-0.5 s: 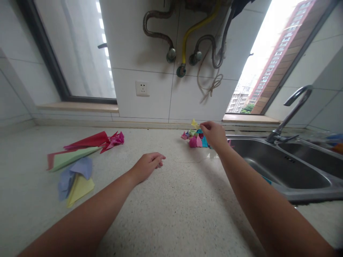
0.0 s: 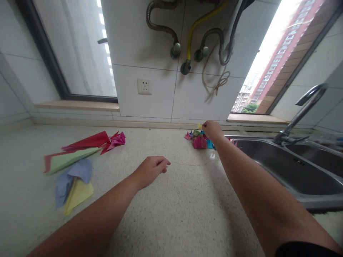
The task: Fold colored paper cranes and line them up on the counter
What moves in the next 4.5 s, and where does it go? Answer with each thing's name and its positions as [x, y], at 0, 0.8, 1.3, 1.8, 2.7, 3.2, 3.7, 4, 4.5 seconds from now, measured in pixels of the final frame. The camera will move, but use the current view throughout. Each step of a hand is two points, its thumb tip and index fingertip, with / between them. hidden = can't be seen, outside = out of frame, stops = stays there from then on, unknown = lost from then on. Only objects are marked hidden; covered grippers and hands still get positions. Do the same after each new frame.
magenta paper crane: [121, 138] [121, 138] [121, 138] [121, 138] [121, 138] [123, 138] [155, 147] [172, 159] [172, 155]
left hand: [167, 162]/[170, 166] [169, 164]/[170, 167] [169, 164]/[170, 168] [167, 168]/[170, 171] [153, 154]/[154, 152] [123, 138]/[124, 136] [152, 142]/[153, 142] [169, 156]/[170, 154] [174, 164]/[173, 158]
right hand: [204, 127]/[202, 128] [200, 129]/[201, 128] [194, 134]/[194, 136] [167, 163]/[168, 164] [172, 166]/[171, 168] [172, 165]/[170, 166] [171, 160]/[169, 157] [172, 162]/[170, 159] [173, 161]/[171, 158]

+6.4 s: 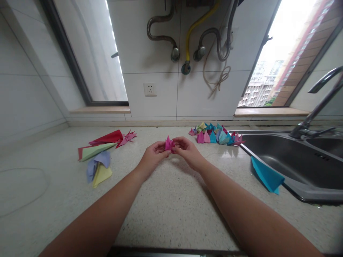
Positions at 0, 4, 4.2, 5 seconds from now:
magenta paper crane: [169, 144] [171, 151] [172, 151] [176, 146]
right hand: [173, 149]/[173, 141] [169, 154]/[169, 151] [169, 154]/[169, 151] [174, 147]/[175, 144]

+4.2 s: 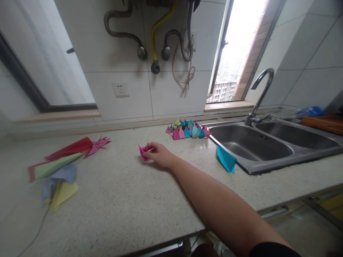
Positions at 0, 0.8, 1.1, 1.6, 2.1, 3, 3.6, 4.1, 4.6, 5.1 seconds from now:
magenta paper crane: [144, 152] [145, 147] [147, 142] [144, 143] [143, 143] [141, 144] [144, 144] [162, 132] [187, 132] [187, 134]
right hand: [143, 155]/[144, 152] [145, 148]/[147, 145] [150, 142]/[151, 137] [145, 148]/[148, 143] [144, 152]/[145, 147] [147, 145]/[147, 141] [150, 142]/[148, 140] [167, 128]/[166, 129] [192, 129]/[191, 129] [192, 131]/[191, 131]

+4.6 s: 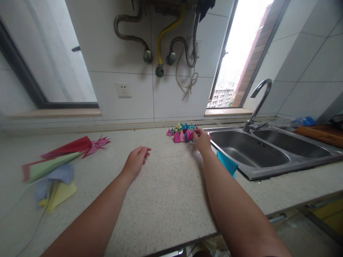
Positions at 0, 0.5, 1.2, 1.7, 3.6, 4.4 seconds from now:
light pink paper crane: [98, 145] [98, 145] [98, 145] [98, 145] hidden [106, 147]
right hand: [194, 132]/[193, 133] [193, 134]/[192, 134] [193, 134]/[192, 134] [182, 134]/[182, 133] [155, 161]/[157, 162] [154, 163]/[157, 162]

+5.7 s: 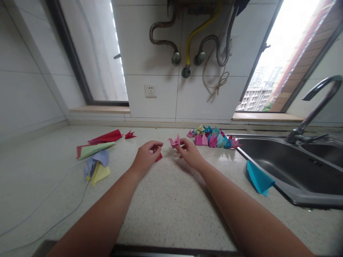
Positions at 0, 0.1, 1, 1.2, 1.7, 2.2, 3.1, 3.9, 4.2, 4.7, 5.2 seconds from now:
light pink paper crane: [175, 143] [174, 143] [172, 144] [171, 144] [169, 147] stops
red paper crane: [159, 156] [156, 152] [112, 147] stops
left hand: [160, 148]/[163, 145] [156, 146]/[158, 143] [146, 146]/[147, 139] [161, 153]/[163, 145] [168, 153]/[169, 146] [168, 151]/[168, 148] [168, 151]/[167, 148] [167, 153]/[165, 144] [167, 153]/[164, 145] [168, 153]/[166, 149] [169, 154]/[169, 151]
right hand: [175, 145]/[175, 145] [174, 145]/[174, 145] [173, 147]/[172, 147] [172, 148]/[171, 147] [169, 151]/[168, 149] [169, 151]/[167, 148] [169, 150]/[169, 149] [171, 154]/[169, 149] [170, 153]/[170, 148] [171, 151]/[172, 147] [173, 147]/[172, 149]

